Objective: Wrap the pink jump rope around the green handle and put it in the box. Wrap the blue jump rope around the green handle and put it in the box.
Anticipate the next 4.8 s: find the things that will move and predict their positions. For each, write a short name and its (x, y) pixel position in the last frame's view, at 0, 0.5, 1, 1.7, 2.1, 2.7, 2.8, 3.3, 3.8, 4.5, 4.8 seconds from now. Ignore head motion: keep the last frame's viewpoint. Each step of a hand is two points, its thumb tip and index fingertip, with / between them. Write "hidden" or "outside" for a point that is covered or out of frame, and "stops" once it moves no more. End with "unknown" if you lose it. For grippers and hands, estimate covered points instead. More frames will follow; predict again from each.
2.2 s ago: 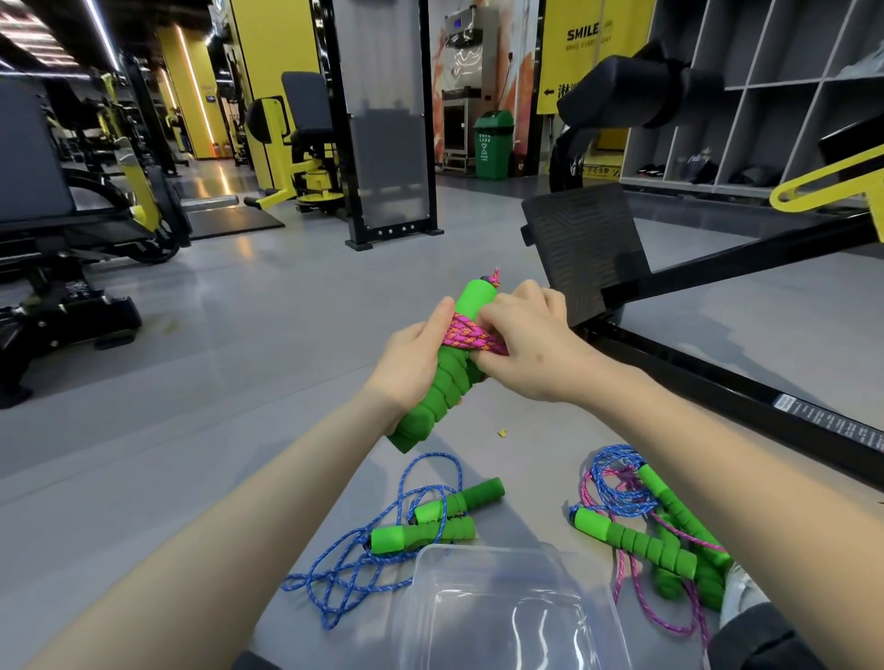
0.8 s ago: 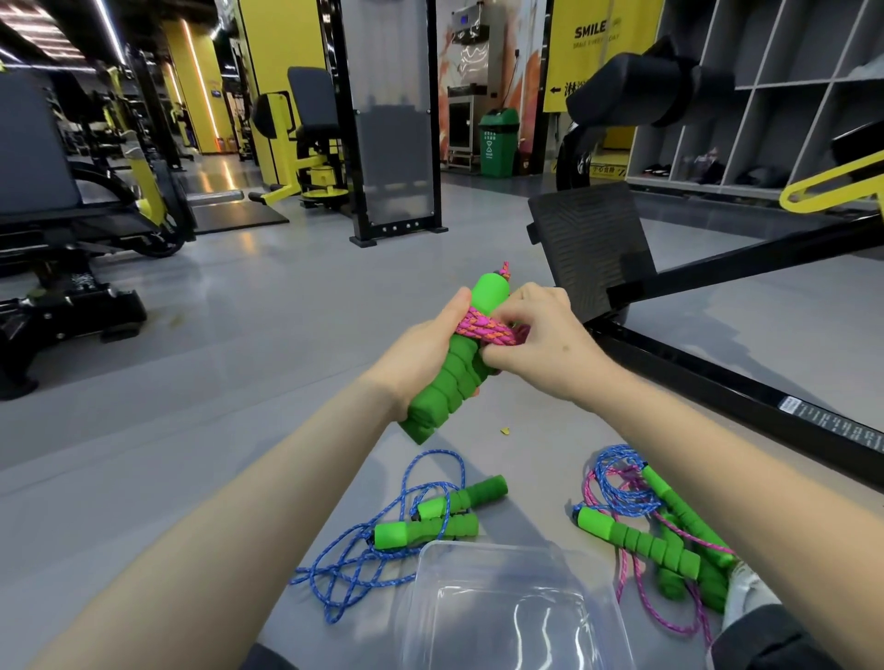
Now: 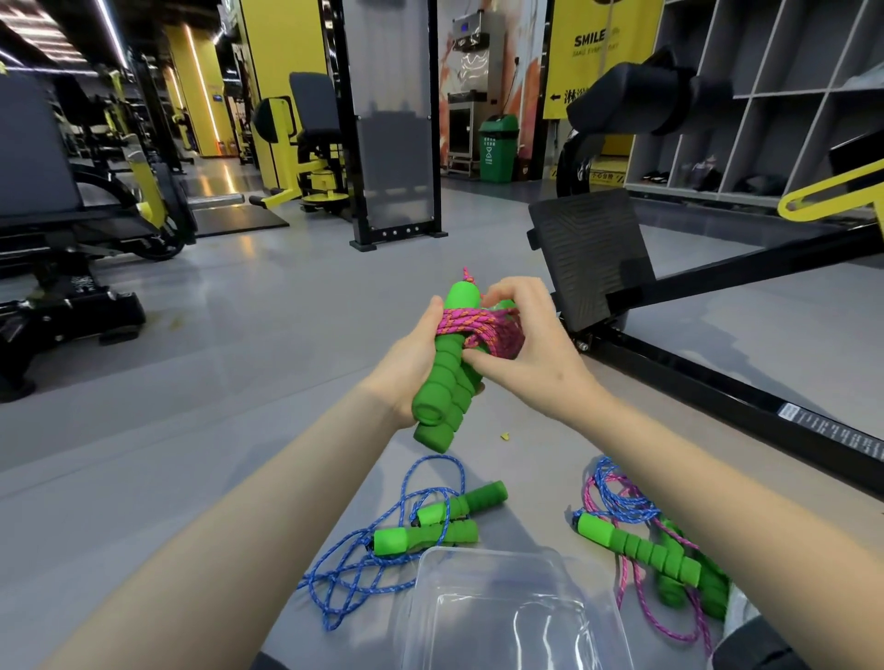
pink jump rope with green handles: (461, 349) (448, 355) (458, 345) (484, 440) (492, 609) (494, 610) (496, 611) (502, 600) stops
blue jump rope with green handles: (421, 529) (421, 529) (421, 529) (421, 529) (421, 529) (421, 529) (421, 529) (421, 529) (444, 500) (443, 500) (457, 466)
left hand: (445, 296)/(490, 340) (444, 293)/(483, 332) (432, 311)/(475, 320) (462, 398)/(453, 405) (468, 564)/(454, 536) outside/(435, 613) (445, 648)/(444, 590) (410, 490)/(410, 489) (452, 522)/(445, 525) (415, 509)/(436, 472) (460, 470)/(448, 443)
right hand: (470, 351)/(477, 312) (479, 349)/(473, 347) (431, 379)/(460, 352) (512, 493)/(500, 407) (541, 637)/(501, 564) (535, 642)/(532, 611) (539, 658)/(534, 612) (510, 505)/(500, 497) (465, 536)/(461, 533) (480, 533)/(481, 496) (505, 474)/(486, 452)

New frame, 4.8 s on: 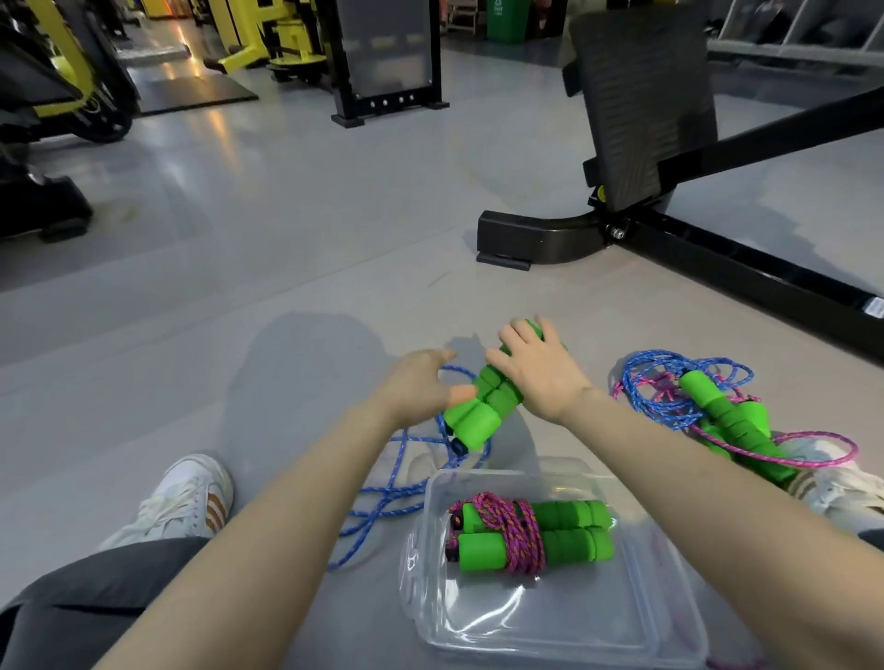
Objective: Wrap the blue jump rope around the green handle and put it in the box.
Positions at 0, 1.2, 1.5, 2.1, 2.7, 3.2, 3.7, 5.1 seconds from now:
left hand: (477, 385)/(459, 352) outside (277, 167)/(258, 176) (205, 114)/(193, 126) (449, 96)/(457, 105) (435, 61)/(430, 62) (307, 83)/(301, 95) (306, 68)/(303, 81)
right hand: (532, 388)/(508, 362) (293, 217)/(285, 235) (573, 81)/(573, 119) (647, 267)/(631, 177) (396, 272)/(435, 185) (459, 310)/(465, 205) (456, 381)/(448, 382) (467, 284)/(442, 314)

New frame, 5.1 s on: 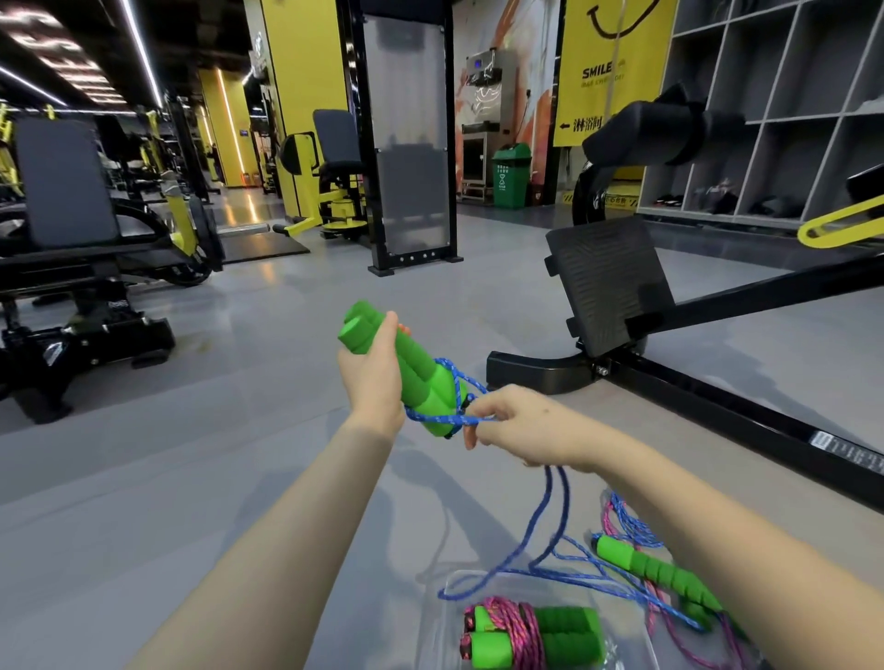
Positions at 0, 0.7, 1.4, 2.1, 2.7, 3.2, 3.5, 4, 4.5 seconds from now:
blue jump rope with green handles: (413, 376) (470, 389) (441, 367) (510, 374) (440, 347) (464, 374) (509, 387) (474, 346) (441, 365)
left hand: (395, 316)/(394, 324) (464, 311)/(471, 316) (425, 305)/(426, 312) (494, 293)/(504, 300) (410, 286)/(408, 294) (470, 307)/(468, 308) (520, 309)/(532, 312) (447, 282)/(450, 288) (441, 307)/(438, 309)
right hand: (474, 428)/(462, 444) (558, 359)/(542, 376) (492, 465)/(478, 469) (549, 378)/(543, 371) (475, 447)/(472, 449) (560, 340)/(539, 343) (566, 349)/(558, 366) (477, 442)/(475, 448) (519, 378)/(506, 395)

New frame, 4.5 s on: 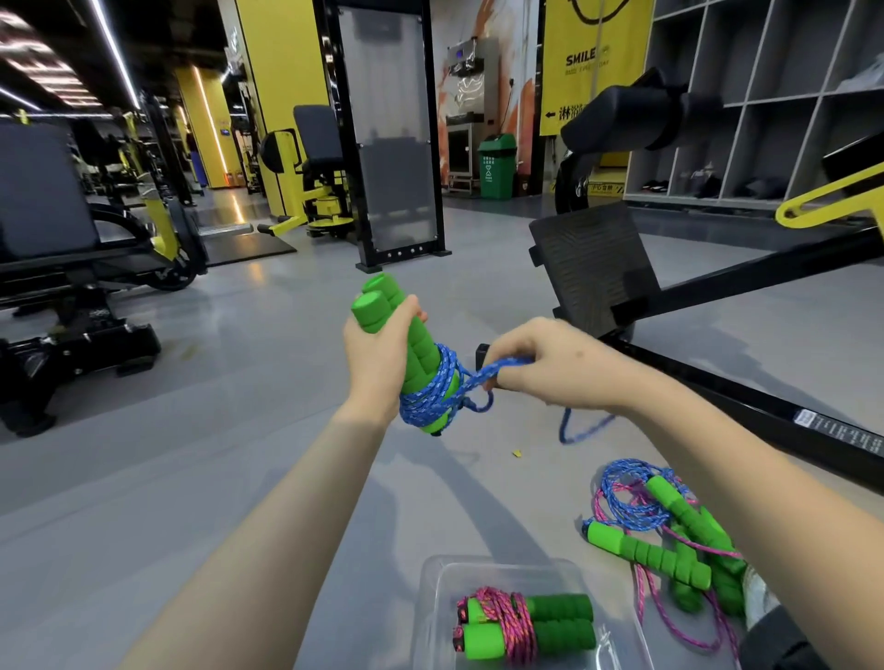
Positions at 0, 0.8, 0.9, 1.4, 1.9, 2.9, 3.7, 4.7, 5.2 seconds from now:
blue jump rope with green handles: (417, 361) (457, 350) (433, 348) (405, 348) (437, 338) (453, 336) (460, 342) (439, 338) (435, 336)
left hand: (416, 301)/(413, 304) (426, 289)/(436, 296) (398, 295)/(406, 303) (378, 289)/(376, 296) (405, 279)/(407, 287) (419, 277)/(420, 288) (430, 281)/(431, 287) (404, 283)/(403, 293) (401, 279)/(399, 290)
right hand: (495, 371)/(482, 389) (470, 412)/(460, 430) (451, 424)/(444, 429) (458, 364)/(471, 387) (495, 302)/(476, 311) (519, 295)/(528, 287) (511, 305)/(520, 304) (503, 335)/(500, 336) (497, 341)/(494, 340)

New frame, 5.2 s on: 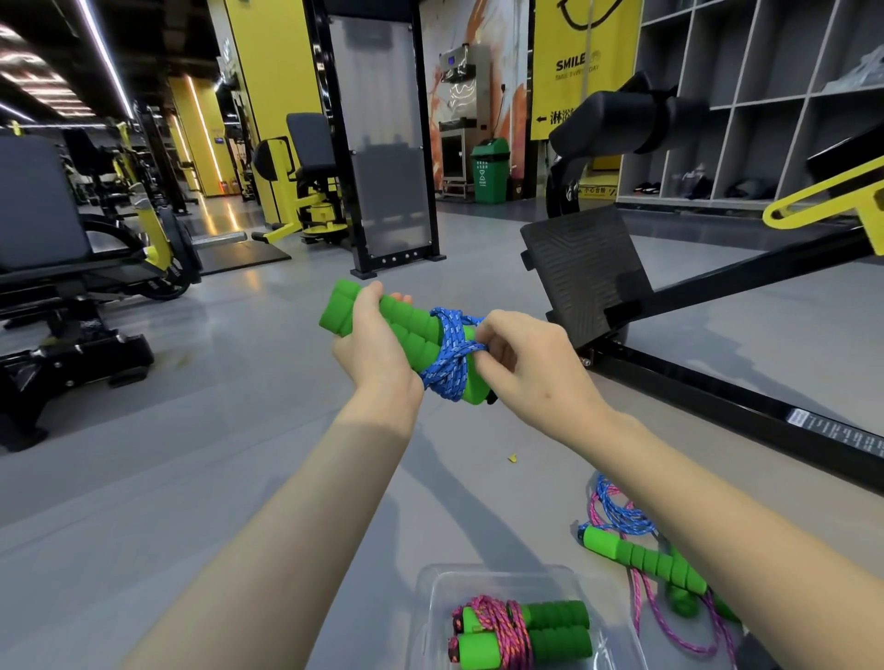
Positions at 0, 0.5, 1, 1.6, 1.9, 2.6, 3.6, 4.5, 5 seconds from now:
blue jump rope with green handles: (421, 344) (427, 334) (432, 333) (429, 337) (436, 343) (436, 340) (447, 340) (437, 333) (452, 354)
left hand: (387, 288)/(385, 299) (403, 273)/(397, 278) (406, 273)/(406, 280) (389, 279)/(387, 292) (400, 283)/(392, 299) (406, 277)/(399, 294) (424, 276)/(421, 284) (412, 265)/(416, 277) (431, 286)/(436, 299)
right hand: (484, 348)/(481, 348) (466, 344)/(460, 368) (469, 336)/(464, 328) (480, 348)/(464, 329) (481, 358)/(468, 341) (479, 335)/(476, 320) (472, 347)/(481, 333) (435, 341)/(441, 333) (451, 362)/(464, 367)

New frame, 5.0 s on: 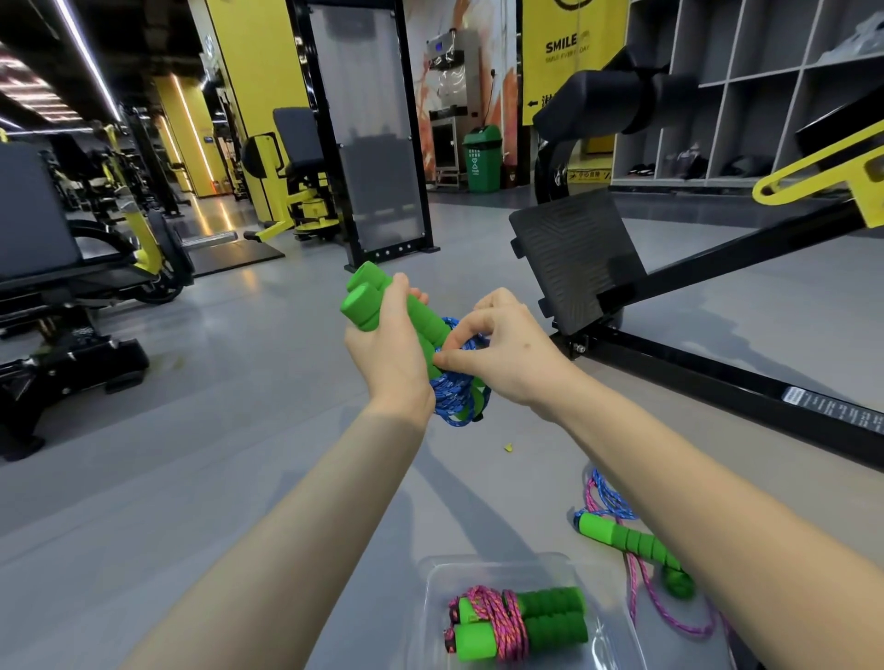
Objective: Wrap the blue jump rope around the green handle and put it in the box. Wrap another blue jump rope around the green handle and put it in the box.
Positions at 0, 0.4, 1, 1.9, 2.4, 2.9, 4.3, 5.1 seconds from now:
blue jump rope with green handles: (428, 347) (456, 388) (438, 403) outside outside outside outside outside
blue jump rope with green handles: (622, 529) (622, 529) (622, 529) (622, 529) (622, 529) (622, 529) (618, 467) (572, 422)
left hand: (406, 279)/(410, 291) (451, 324)/(446, 334) (412, 331)/(424, 347) outside/(478, 622) outside/(468, 651) outside/(498, 630) (587, 477)/(576, 464) (554, 415)/(543, 409)
right hand: (429, 356)/(441, 360) (453, 338)/(458, 353) (454, 480)/(468, 356) outside/(530, 610) outside/(540, 631) outside/(549, 617) (604, 415)/(593, 448) (558, 358)/(563, 338)

